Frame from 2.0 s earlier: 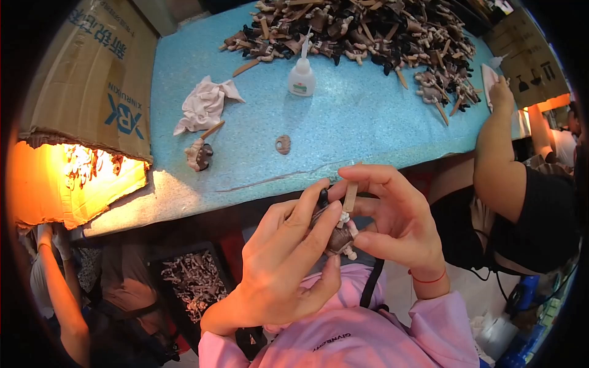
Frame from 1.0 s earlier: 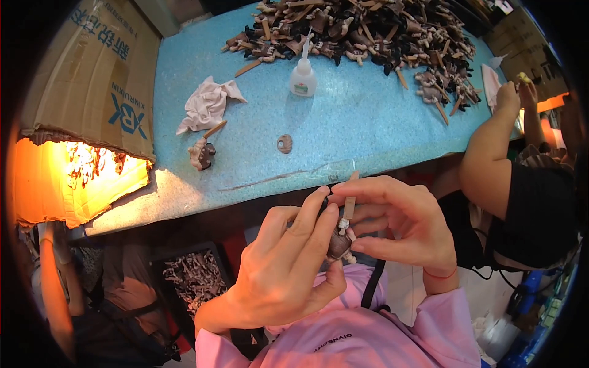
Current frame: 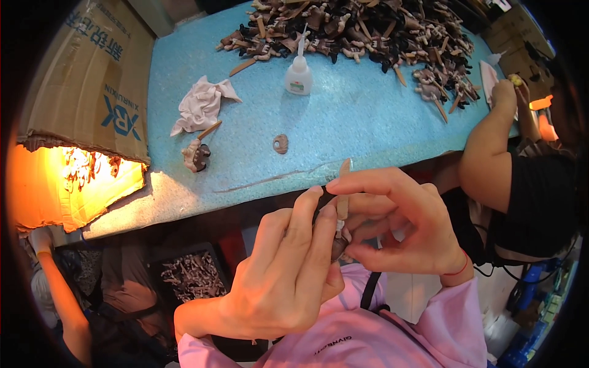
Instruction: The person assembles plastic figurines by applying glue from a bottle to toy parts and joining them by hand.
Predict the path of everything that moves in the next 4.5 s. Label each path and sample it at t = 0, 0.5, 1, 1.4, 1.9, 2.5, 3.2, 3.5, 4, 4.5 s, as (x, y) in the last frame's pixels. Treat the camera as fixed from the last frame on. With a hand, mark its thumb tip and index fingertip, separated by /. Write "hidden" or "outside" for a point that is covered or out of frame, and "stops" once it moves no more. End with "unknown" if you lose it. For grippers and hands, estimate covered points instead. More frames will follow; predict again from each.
brown toy figurine with sword: (338, 241) (329, 240) (314, 235) (307, 228) (312, 224) (333, 226) (330, 232) (337, 238) (339, 246) (343, 237)
left hand: (315, 258)/(325, 209) (309, 257)/(317, 204) (311, 262)/(296, 200) (289, 249)/(307, 191) (264, 229)/(312, 190) (312, 239)/(295, 220) (305, 238)/(298, 220) (314, 242)/(309, 224) (315, 254)/(313, 238) (331, 251)/(326, 231)
right hand: (353, 251)/(332, 188) (356, 244)/(324, 162) (370, 229)/(356, 206) (348, 232)/(346, 206) (333, 237)/(340, 194) (334, 243)/(351, 218) (329, 249)/(347, 222) (337, 252)/(355, 225) (337, 258)/(354, 233) (338, 250)/(356, 224)

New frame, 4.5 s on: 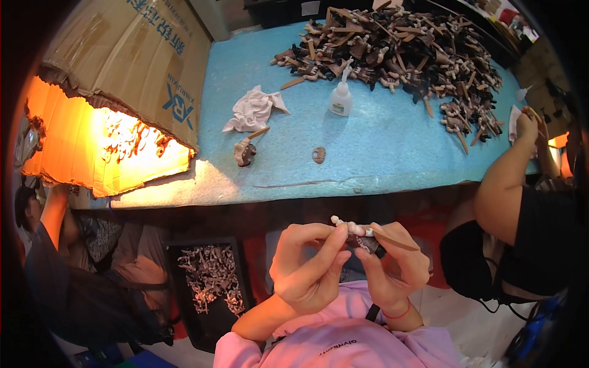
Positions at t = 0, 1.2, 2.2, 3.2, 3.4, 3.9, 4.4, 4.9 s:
brown toy figurine with sword: (359, 236) (347, 240) (355, 235) (342, 220) (341, 221) (340, 218) (339, 234) (351, 241)
left hand: (347, 249)/(346, 227) (357, 261)/(350, 217) (359, 255)/(356, 215) (299, 208)/(345, 203) (300, 210)/(340, 208) (297, 213)/(345, 205) (347, 255)/(336, 214) (361, 257)/(351, 222)
right hand: (353, 249)/(372, 226) (359, 258)/(390, 169) (366, 247)/(386, 160) (367, 235)/(415, 164) (368, 234)/(400, 169) (365, 236)/(392, 170) (343, 254)/(373, 161) (361, 250)/(373, 163)

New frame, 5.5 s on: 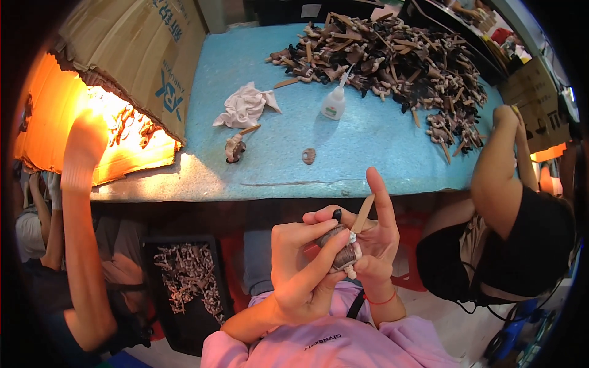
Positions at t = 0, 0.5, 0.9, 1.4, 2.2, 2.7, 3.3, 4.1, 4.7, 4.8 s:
brown toy figurine with sword: (342, 248) (334, 236) (331, 228) (336, 230) (367, 83) (350, 11) hidden hidden hidden hidden
brown toy figurine with sword: (235, 148) (235, 148) (235, 148) (235, 148) (235, 148) (235, 148) (235, 148) (232, 172) (272, 203) (276, 204)
small grey plastic collar piece: (309, 155) (309, 155) (309, 155) (309, 155) (309, 155) (309, 155) (309, 155) (311, 156) (323, 214) (316, 223)
left hand: (348, 267)/(344, 235) (332, 254)/(334, 219) (290, 220)/(335, 214) (287, 205)/(343, 219) (286, 219)/(326, 210) (287, 231)/(312, 223) (258, 217)/(247, 193) (240, 182)/(233, 170) (273, 208)/(260, 190) (275, 208)/(264, 192)
right hand: (354, 263)/(367, 169) (349, 261)/(378, 171) (340, 249)/(351, 204) (341, 253)/(362, 226) (384, 78)/(384, 92) (330, 1)/(335, 4) (393, 68)/(382, 54) (324, 157)/(322, 145) (331, 210)/(320, 201) (323, 222)/(311, 207)

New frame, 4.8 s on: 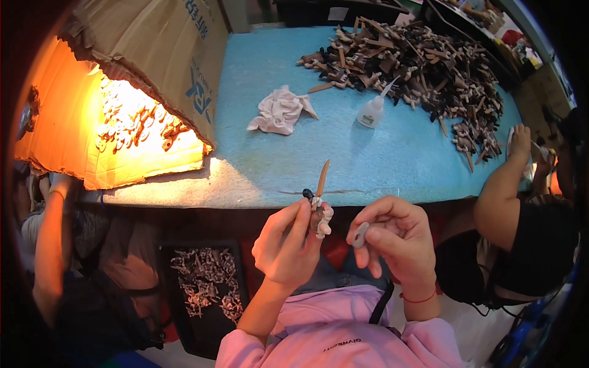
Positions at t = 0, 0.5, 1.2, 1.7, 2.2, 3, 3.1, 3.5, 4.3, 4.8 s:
brown toy figurine with sword: (318, 215) (326, 219) (334, 227) (337, 230) (344, 228) (356, 228) (354, 230) (350, 230) (350, 247) (354, 250)
small grey plastic collar piece: (360, 235) (346, 231) (348, 232) (354, 235) (358, 232) (363, 237) (363, 237) (365, 237) (358, 258) (363, 260)
left hand: (314, 218)/(307, 203) (311, 222)/(313, 207) (314, 230)/(319, 213) (318, 231)/(324, 216) (323, 226)/(331, 213) (345, 243)/(347, 216) (344, 244)/(343, 216) (333, 241)/(336, 212) (344, 263)/(342, 223) (348, 264)/(351, 227)
right hand: (369, 233)/(357, 219) (352, 230)/(348, 211) (354, 230)/(370, 208) (360, 237)/(383, 213) (363, 231)/(387, 212) (369, 237)/(378, 214) (370, 239)/(376, 222) (369, 240)/(374, 223) (366, 259)/(369, 242) (370, 260)/(365, 220)

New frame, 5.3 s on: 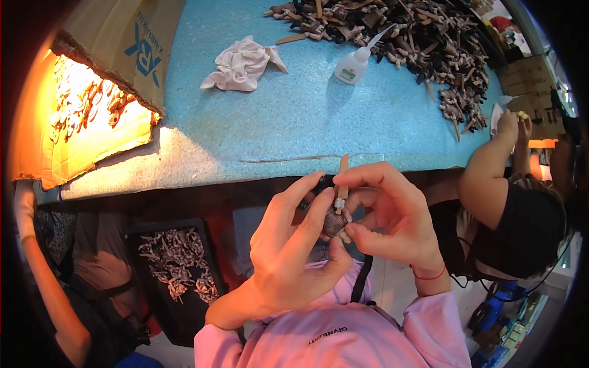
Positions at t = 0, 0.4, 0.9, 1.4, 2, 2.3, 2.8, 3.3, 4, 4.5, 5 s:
brown toy figurine with sword: (335, 222) (343, 220) (341, 220) (347, 221) (336, 219) (335, 220) (320, 208) (333, 200) (369, 214) stops
small grey plastic collar piece: (341, 233) (350, 232) hidden hidden hidden (341, 235) (322, 224) (313, 199) (348, 210) (351, 215) (355, 214)
left hand: (327, 234)/(331, 192) (333, 235)/(340, 184) (328, 235)/(340, 187) (325, 239)/(343, 188) (324, 236)/(334, 187) (318, 236)/(330, 185) (316, 228)/(308, 174) (288, 205)/(337, 176) (345, 221)/(344, 198) (340, 228)/(353, 208) (373, 246)/(358, 210)
right hand: (352, 230)/(337, 182) (362, 232)/(344, 172) (357, 226)/(336, 160) (364, 230)/(339, 162) (352, 225)/(325, 155) (364, 234)/(346, 155) (351, 226)/(343, 157) (342, 219)/(358, 188) (359, 232)/(388, 204) (356, 240)/(386, 213) (357, 235)/(377, 214)

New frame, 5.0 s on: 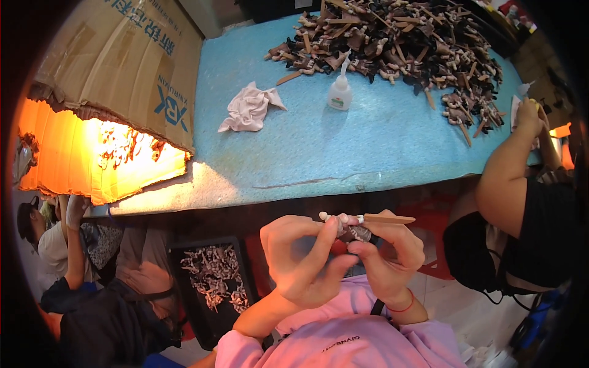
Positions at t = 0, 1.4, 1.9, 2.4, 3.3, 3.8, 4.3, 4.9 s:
brown toy figurine with sword: (352, 229) (355, 243) (351, 234) (355, 228) (369, 225) (377, 235) (374, 232) (360, 225)
small grey plastic collar piece: (338, 226) (354, 250) (353, 247) (360, 242) (367, 235) (375, 243) (372, 241) (359, 234)
left hand: (357, 256)/(335, 222) (355, 271)/(364, 223) (355, 257)/(360, 221) (359, 252)/(364, 216) (365, 245)/(377, 211) (375, 249)/(387, 218) (374, 256)/(382, 219) (364, 252)/(367, 215)
right hand: (344, 246)/(359, 227) (358, 245)/(367, 219) (357, 250)/(355, 183) (365, 247)/(354, 184) (373, 239)/(367, 189) (385, 247)/(376, 194) (381, 245)/(372, 197) (365, 239)/(361, 191)

